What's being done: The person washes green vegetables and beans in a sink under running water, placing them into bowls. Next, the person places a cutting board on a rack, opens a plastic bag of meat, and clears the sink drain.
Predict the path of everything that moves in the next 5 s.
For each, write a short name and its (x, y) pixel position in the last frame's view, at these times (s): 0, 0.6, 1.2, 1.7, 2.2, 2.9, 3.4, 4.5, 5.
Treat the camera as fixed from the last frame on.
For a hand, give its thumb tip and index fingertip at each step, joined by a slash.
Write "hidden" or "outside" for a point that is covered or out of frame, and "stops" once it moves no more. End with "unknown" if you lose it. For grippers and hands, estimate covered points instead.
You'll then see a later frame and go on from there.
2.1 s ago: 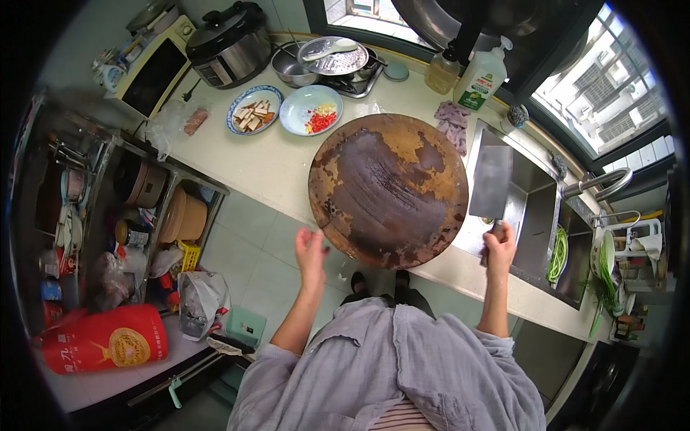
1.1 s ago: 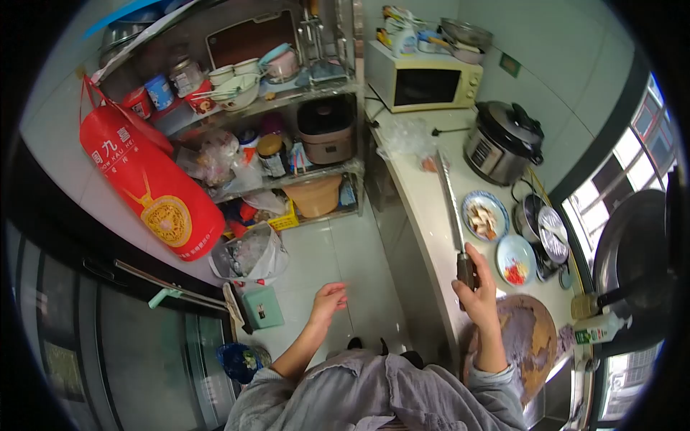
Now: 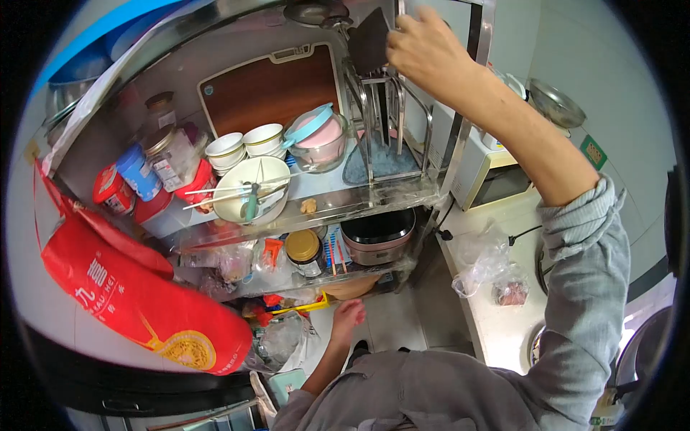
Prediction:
round wooden cutting board: outside outside outside outside outside outside (538, 294) (435, 124) (405, 100)
left hand: (359, 305)/(359, 301) (366, 276)/(367, 273) (440, 311)/(440, 307) (524, 401)/(523, 398) outside/(534, 418) (545, 430)/(540, 421) (433, 288)/(449, 288) (413, 178)/(431, 169) (413, 145)/(443, 149)
right hand: (408, 59)/(407, 54) (346, 101)/(351, 91) (518, 406)/(522, 404) outside outside unknown

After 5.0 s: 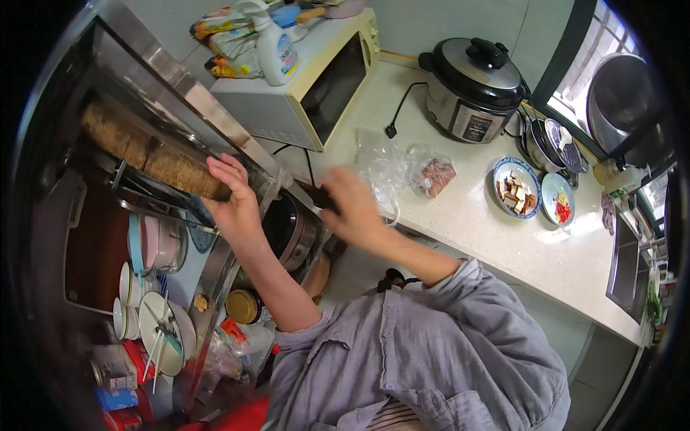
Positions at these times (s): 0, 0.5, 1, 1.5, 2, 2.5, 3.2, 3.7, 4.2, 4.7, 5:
empty clear plastic bag: (383, 170) (378, 165) (394, 188) (402, 204) (412, 213) (514, 269) (635, 272) (629, 280) (632, 272) (633, 273) (633, 287)
left hand: (194, 190)/(223, 156) (291, 194)/(307, 179) (326, 185)/(340, 179) (353, 210)/(357, 207) (376, 245)/(367, 228) (486, 283)/(488, 274) (619, 269)/(616, 267) (637, 267)/(634, 265) (639, 274)/(636, 271) (635, 274)/(632, 277) (629, 287)/(627, 285)
right hand: (326, 214)/(326, 181) (398, 169)/(393, 160) (434, 172)/(421, 170) (461, 192)/(450, 195) (486, 184)/(476, 169) (566, 246)/(561, 238) (645, 299)/(653, 290) (631, 296)/(630, 294) (631, 295)/(628, 295) (631, 306)/(629, 303) (636, 303)/(637, 303)

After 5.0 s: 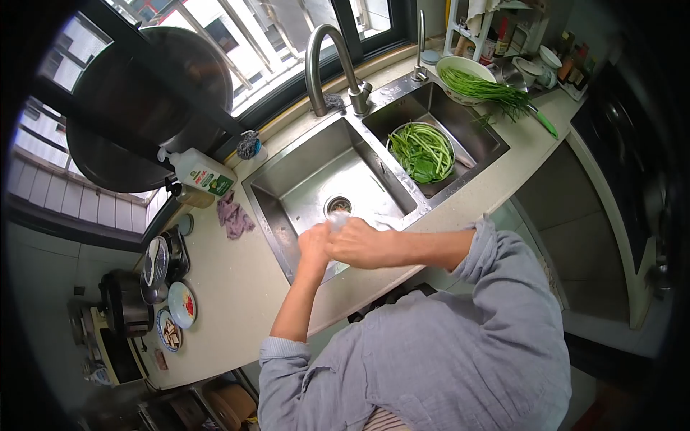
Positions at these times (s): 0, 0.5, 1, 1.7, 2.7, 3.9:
empty clear plastic bag: (337, 222) (304, 248) (298, 249) (247, 293) outside hidden
left hand: (329, 233)/(326, 235) (306, 246)/(328, 260) (306, 239)/(315, 238) (249, 296)/(250, 290) outside/(217, 430) outside
right hand: (343, 254)/(346, 251) (316, 226)/(304, 230) (313, 236)/(300, 229) (259, 284)/(257, 282) (216, 427)/(214, 427) (158, 354)/(163, 351)

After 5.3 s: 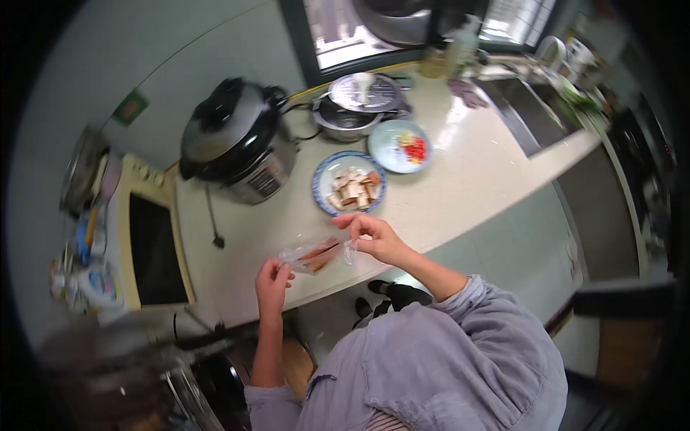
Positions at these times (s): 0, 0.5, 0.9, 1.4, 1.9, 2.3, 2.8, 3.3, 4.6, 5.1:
small clear bag of brown food: (317, 256) (450, 263) (525, 227) (549, 193) (539, 147) (565, 163) (580, 169) (589, 168) (606, 174) (597, 163)
purple cleaning cloth: (467, 93) (467, 93) (467, 93) (467, 93) (444, 109) (468, 161) (521, 107) (585, 141) (599, 117) (527, 101)
left hand: (287, 265)/(286, 269) (448, 245)/(449, 239) (528, 220)/(530, 206) (496, 116)/(486, 97) (455, 125)/(445, 115) (472, 173)/(460, 166) (511, 125)/(509, 121) (571, 160)/(572, 157) (605, 172)/(605, 168) (511, 109)/(507, 104)
right hand: (352, 243)/(355, 237) (470, 249)/(466, 234) (536, 219)/(533, 214) (567, 183)/(566, 182) (554, 140)/(552, 140) (574, 152)/(571, 150) (588, 164)/(587, 162) (594, 163)/(594, 161) (615, 170)/(614, 165) (605, 159)/(604, 154)

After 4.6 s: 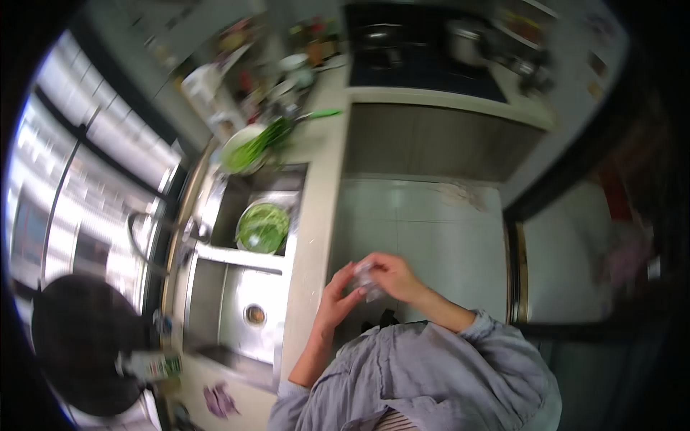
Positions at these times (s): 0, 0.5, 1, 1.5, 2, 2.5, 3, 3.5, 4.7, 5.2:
small clear bag of brown food: (368, 280) (330, 297) (365, 236) (431, 126) (427, 105) (433, 89) (461, 90) (442, 108) (292, 231) (268, 304)
purple cleaning cloth: (220, 401) (206, 394) (257, 282) (397, 55) (374, 57) (404, 58) (443, 64) (386, 76) (244, 409) (228, 403)
left hand: (362, 288)/(359, 268) (215, 387)/(209, 385) (258, 302)/(256, 298) (380, 92)/(377, 83) (374, 77)/(369, 70) (407, 74)/(403, 70) (450, 75)/(446, 71) (386, 87)/(384, 83) (230, 410)/(231, 408) (262, 309)/(257, 304)
right hand: (373, 269)/(363, 266) (339, 276)/(329, 274) (366, 222)/(360, 221) (434, 124)/(429, 122) (432, 102)/(429, 101) (434, 87)/(432, 87) (464, 88)/(462, 88) (443, 100)/(439, 99) (289, 222)/(284, 228) (246, 293)/(243, 299)

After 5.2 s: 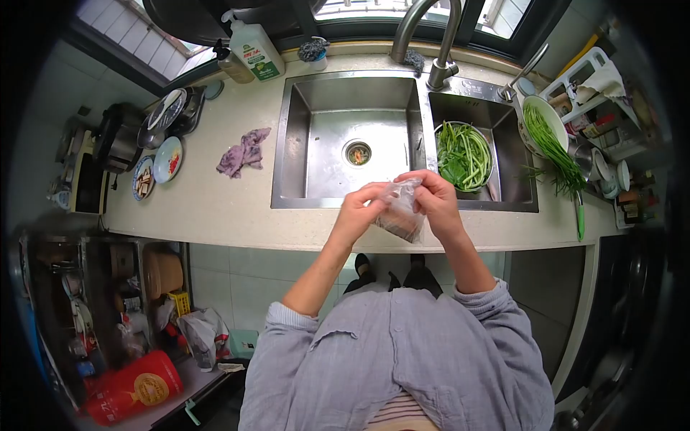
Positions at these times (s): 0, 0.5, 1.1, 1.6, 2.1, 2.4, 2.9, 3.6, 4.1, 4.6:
small clear bag of brown food: (400, 214) (368, 222) (372, 221) (338, 249) (334, 252) (344, 243) (345, 236) stops
left hand: (390, 203)/(393, 191) (341, 227)/(340, 232) (332, 221)/(337, 229) (350, 252)/(349, 235) (342, 245)/(348, 246) (342, 230)/(347, 231) (351, 237)/(344, 234) (331, 228)/(329, 222) (336, 228)/(337, 224) (339, 225)/(339, 222)
right hand: (412, 186)/(402, 181) (408, 204)/(401, 198) (411, 209)/(408, 205) (345, 247)/(342, 245) (341, 239)/(328, 235) (350, 226)/(345, 222) (353, 218)/(348, 211) (352, 210)/(352, 208) (359, 209)/(360, 208) (348, 227)/(345, 218)

